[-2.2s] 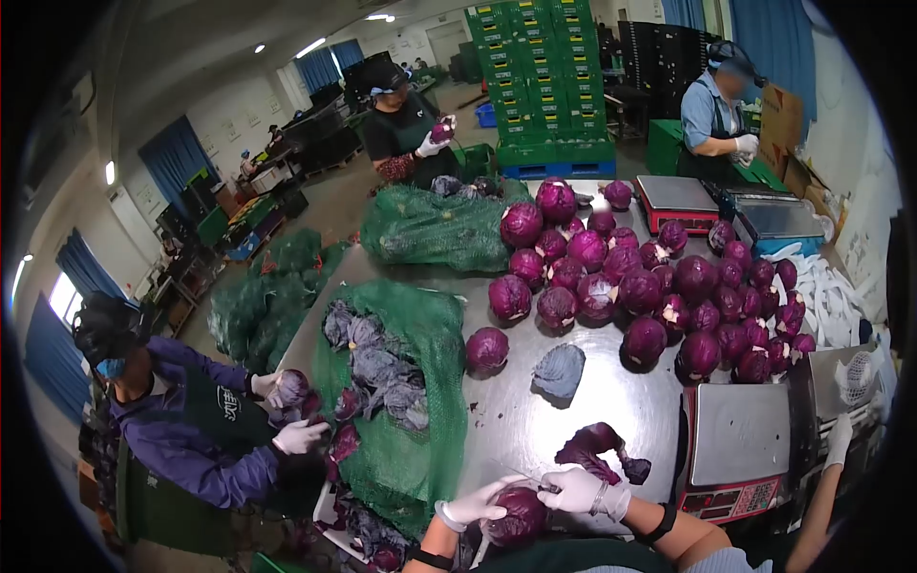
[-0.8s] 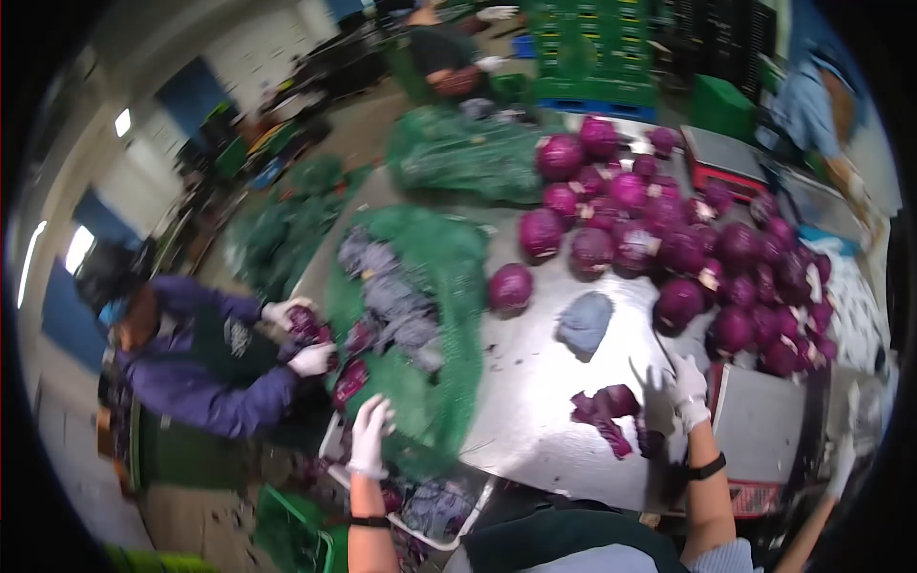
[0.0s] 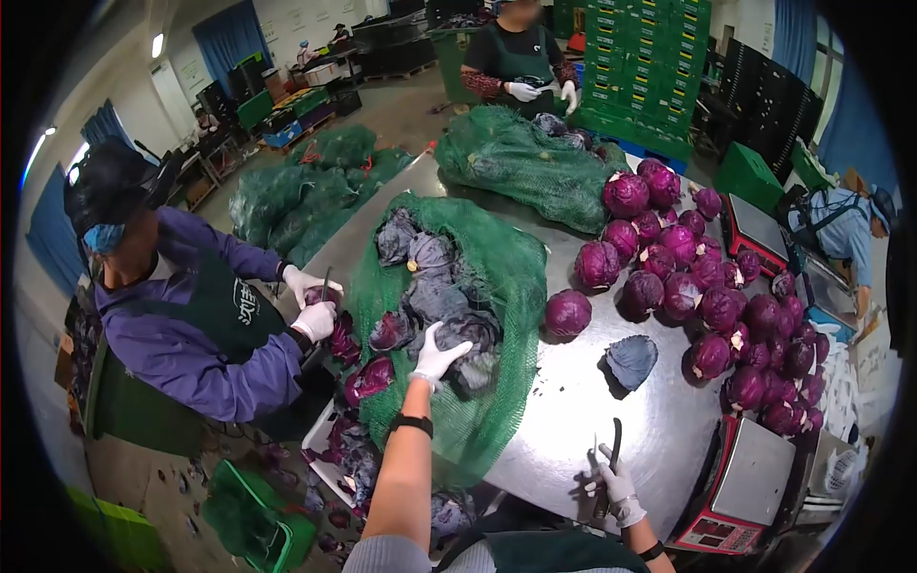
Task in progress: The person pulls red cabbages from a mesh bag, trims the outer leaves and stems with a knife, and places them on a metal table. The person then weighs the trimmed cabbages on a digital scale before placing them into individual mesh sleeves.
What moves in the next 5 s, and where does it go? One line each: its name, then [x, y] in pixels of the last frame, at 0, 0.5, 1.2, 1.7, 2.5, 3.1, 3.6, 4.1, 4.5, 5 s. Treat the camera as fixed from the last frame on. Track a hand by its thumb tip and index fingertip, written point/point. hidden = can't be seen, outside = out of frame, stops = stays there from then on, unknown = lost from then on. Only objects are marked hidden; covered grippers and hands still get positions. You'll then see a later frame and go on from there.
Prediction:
knife: [615, 451] [593, 427] [641, 426] [694, 368] [586, 451] [583, 444] [602, 427] [587, 445] [576, 453] [574, 436]
red cabbage: [466, 348] [491, 392] [601, 457] [565, 460] [573, 448] [580, 445] [540, 467] [555, 472] [544, 475] [552, 471]
grey outer cabbage leaves: hidden hidden [622, 445] [644, 407] hidden hidden hidden hidden hidden hidden
cupped outer cabbage leaves: hidden hidden hidden hidden hidden hidden [643, 433] [644, 430] [667, 409] [667, 409]
left hand: [467, 344]/[439, 322] [475, 418]/[449, 358] [600, 482]/[593, 432] [566, 487]/[545, 447] [579, 471]/[553, 424] [575, 471]/[557, 424] [538, 474]/[512, 448] [554, 482]/[529, 453] [537, 484]/[509, 457] [555, 481]/[531, 450]
right hand: [600, 464]/[602, 447] [579, 454]/[584, 420] [638, 428]/[640, 422] [661, 378]/[651, 377] [594, 467]/[595, 466] [592, 456]/[592, 451] [610, 428]/[613, 410] [588, 454]/[590, 440] [580, 465]/[578, 449] [573, 452]/[573, 441]

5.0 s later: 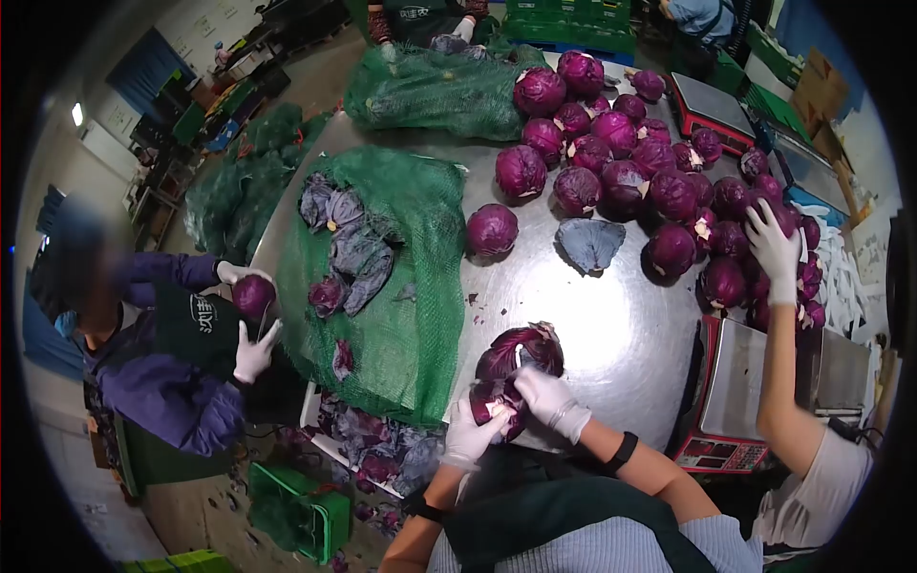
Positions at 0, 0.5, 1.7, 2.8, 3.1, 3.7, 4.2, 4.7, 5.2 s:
knife: [519, 364] [504, 397] [532, 355] [505, 367] [529, 387] [535, 369] [539, 354] [516, 407] [572, 353]
red cabbage: [497, 407] [507, 405] [497, 409] [512, 413] [498, 417] [499, 407] [505, 411] [508, 404] [468, 414]
purple cabbage leaves: hidden hidden hidden [498, 368] [497, 372] [497, 372] [520, 379] [530, 350] [542, 361]
left hand: [506, 417]/[476, 386] [522, 429]/[490, 388] [495, 412]/[469, 393] [519, 427]/[492, 381] [488, 440]/[476, 399] [489, 425]/[469, 388] [505, 431]/[485, 387] [520, 416]/[482, 382] [454, 408]/[468, 391]
right hand: [520, 382]/[520, 370] [523, 405]/[528, 387] [542, 378]/[543, 363] [522, 386]/[523, 372] [535, 400]/[543, 371] [520, 387]/[523, 386] [542, 375]/[536, 390] [525, 423]/[543, 408] [570, 368]/[577, 359]

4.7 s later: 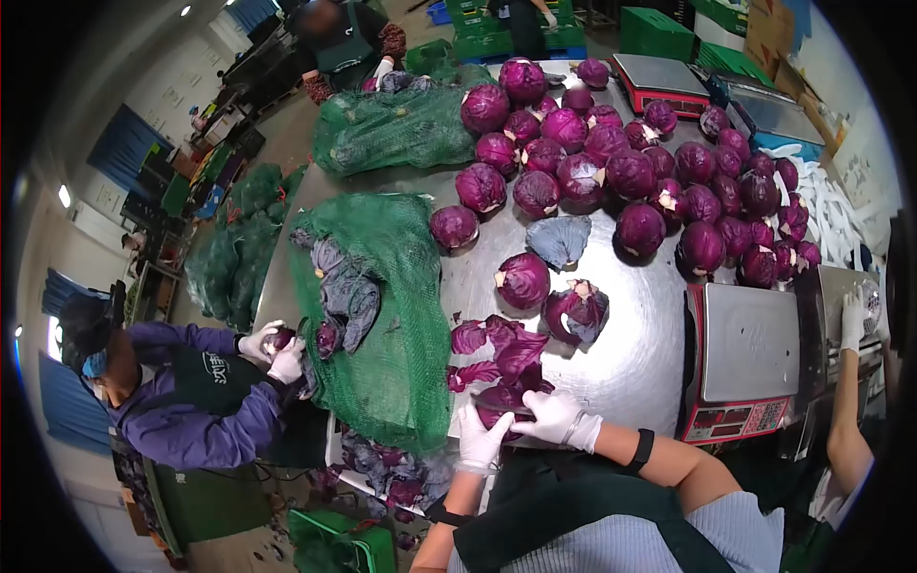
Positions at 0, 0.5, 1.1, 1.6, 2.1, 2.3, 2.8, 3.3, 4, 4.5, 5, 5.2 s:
knife: [507, 410] [553, 349] [546, 373] [526, 382] [545, 358] [543, 351] [575, 337] [501, 393] [541, 381] [551, 368] [537, 369] [516, 404]
red cabbage: [500, 408] [466, 425] [521, 406] [522, 397] [533, 387] [534, 391] [520, 411] [519, 404] [527, 402] [517, 420] [504, 427] [496, 426]
purple cabbage leaves: [513, 354] [525, 362] [535, 347] stops
left hand: [515, 418]/[474, 392] [451, 420]/[463, 403] [509, 413]/[502, 400] [538, 402]/[496, 376] [557, 392]/[513, 364] [555, 393]/[515, 362] [521, 425]/[491, 388] [540, 424]/[494, 385] [542, 416]/[502, 382] [524, 437]/[498, 398] [505, 451]/[485, 406] [502, 450]/[472, 408]
right hand: [518, 424]/[534, 406] [553, 364]/[560, 354] [540, 398]/[537, 375] [538, 395]/[537, 365] [550, 365]/[550, 358] [551, 363]/[552, 355] [579, 352]/[582, 344] [524, 405]/[529, 374] [543, 401]/[547, 380] [554, 385]/[558, 375] [549, 384]/[557, 376] [523, 426]/[541, 403]

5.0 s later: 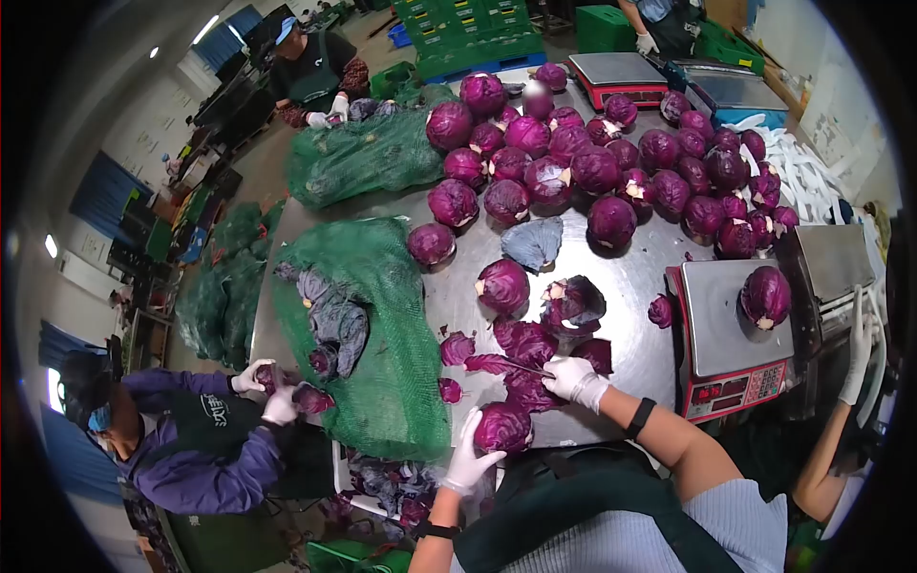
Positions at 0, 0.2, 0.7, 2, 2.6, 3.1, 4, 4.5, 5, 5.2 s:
knife: [527, 370] [510, 405] [524, 401] [575, 340] [678, 227] [596, 222] [591, 274] [738, 232] [712, 173] [625, 260]
red cabbage: [502, 430] [494, 430] [497, 413] [500, 359] [683, 189] [670, 194] stops
red cabbage: [503, 285] [503, 285] [503, 285] [503, 285] [503, 285] [503, 285] [551, 269] [757, 193] hidden hidden
cupped outer cabbage leaves: [572, 305] [572, 305] [572, 305] [572, 305] [575, 310] [448, 420] hidden hidden hidden hidden
purple cabbage leaves: [527, 351] [527, 351] [527, 351] [527, 351] [527, 351] [536, 431] hidden hidden hidden hidden
small purple cabbage leaf: [457, 348] [457, 348] [457, 348] [457, 348] [457, 348] [457, 348] [457, 348] [441, 370] [349, 397] [314, 406]
left hand: [506, 453]/[480, 412] [503, 452]/[468, 415] [507, 422]/[470, 399] [452, 367]/[475, 338] [603, 384]/[602, 332] [509, 447]/[494, 416] [461, 378]/[446, 355] [502, 392]/[486, 361] [374, 471]/[363, 467] [316, 405]/[296, 403]
right hand: [541, 383]/[548, 375] [519, 426]/[535, 401] [522, 419]/[528, 399] [573, 374]/[562, 350] [713, 189]/[695, 198] [582, 236]/[576, 221] [574, 263]/[568, 270] [769, 189]/[768, 197] [699, 173]/[686, 165] [610, 236]/[597, 232]

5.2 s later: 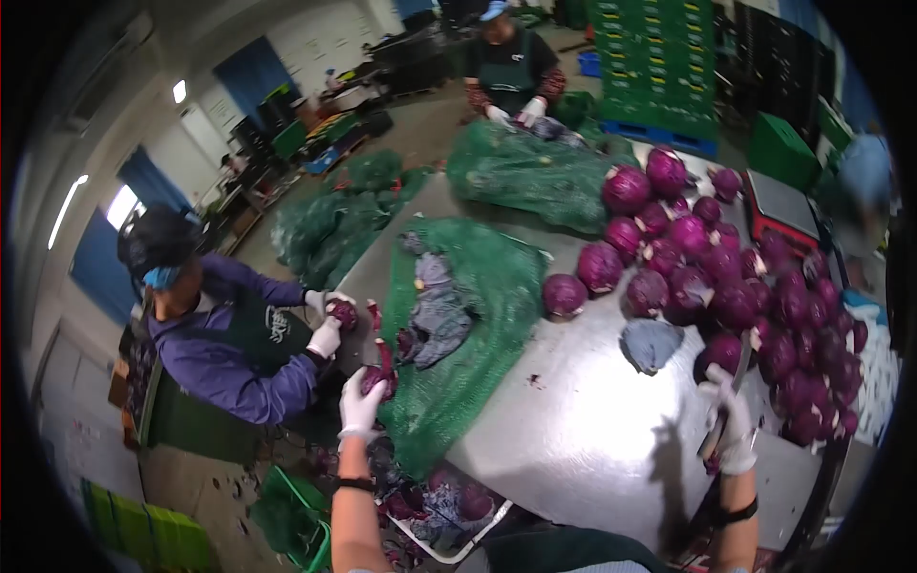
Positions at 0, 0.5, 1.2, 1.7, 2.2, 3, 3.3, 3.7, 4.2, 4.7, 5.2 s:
knife: [724, 408] [638, 507] [573, 442] [599, 440] [591, 472] [599, 456] [602, 448] [606, 439] [576, 469] [580, 441] [597, 438]
red cabbage: [440, 318] [438, 323] [497, 424] [550, 478] [547, 478] [551, 478] [529, 468] [501, 463] [554, 470] [554, 465] [524, 460]
grey outer cabbage leaves: hidden hidden hidden hidden hidden hidden [557, 487] [567, 411] [573, 417] stops
left hand: [383, 384]/[363, 371] [447, 303]/[424, 317] [484, 425]/[486, 413] [560, 496]/[551, 453] [559, 500]/[536, 459] [562, 497]/[537, 465] [522, 486]/[514, 453] [472, 451]/[503, 438] [567, 489]/[544, 450] [562, 468]/[550, 440] [520, 457]/[505, 445]
right hand: [726, 383]/[715, 371] [653, 484]/[639, 484] [540, 475]/[563, 420] [584, 451]/[587, 441] [595, 492]/[596, 479] [581, 496]/[583, 491] [576, 490]/[578, 478] [598, 459]/[598, 438] [577, 480]/[583, 457] [580, 444]/[582, 440] [588, 454]/[591, 446]

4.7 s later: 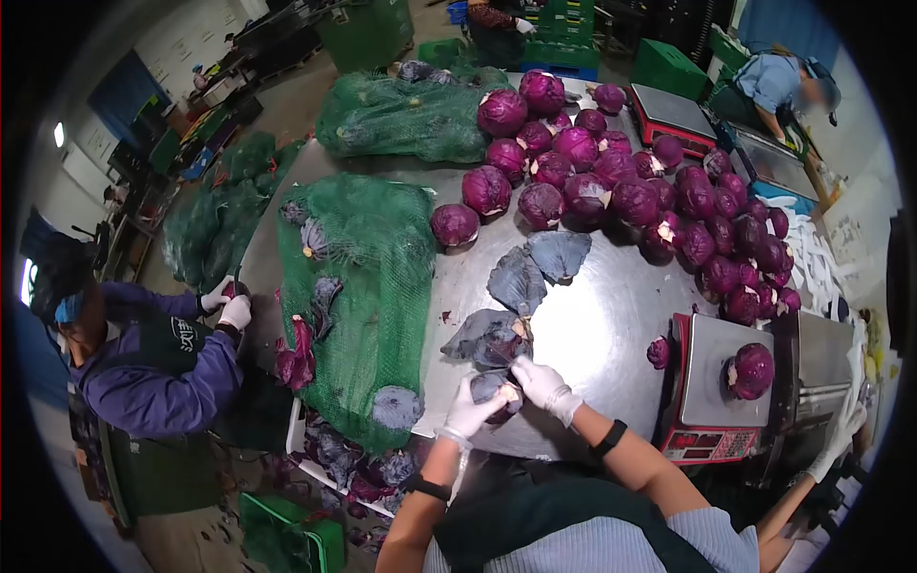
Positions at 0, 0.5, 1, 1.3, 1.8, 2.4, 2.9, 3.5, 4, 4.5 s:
knife: [513, 365] [530, 359] [490, 382] [511, 400] [558, 372] [504, 384] [525, 358] [490, 383] [553, 354] [718, 303]
red cabbage: [494, 397] [463, 400] [482, 401] [471, 391] [454, 394] [498, 402] [482, 412] [475, 411] [525, 383] [737, 271]
grey outer cabbage leaves: [489, 338] [489, 338] [489, 338] [489, 338] [489, 338] [489, 338] [489, 338] [489, 338] [489, 338] [505, 350]
left hand: [504, 397]/[482, 373] [457, 398]/[439, 391] [499, 418]/[463, 379] [474, 403]/[443, 375] [420, 401]/[449, 379] [514, 417]/[476, 378] [489, 436]/[458, 395] [479, 441]/[463, 385] [486, 386]/[526, 395] [540, 413]/[537, 373]
right hand: [514, 369]/[515, 364] [526, 378]/[526, 369] [509, 398]/[518, 386] [515, 397]/[529, 390] [567, 373]/[567, 366] [521, 398]/[522, 378] [524, 364]/[524, 374] [503, 413]/[516, 396] [552, 386]/[537, 370] [752, 274]/[738, 275]

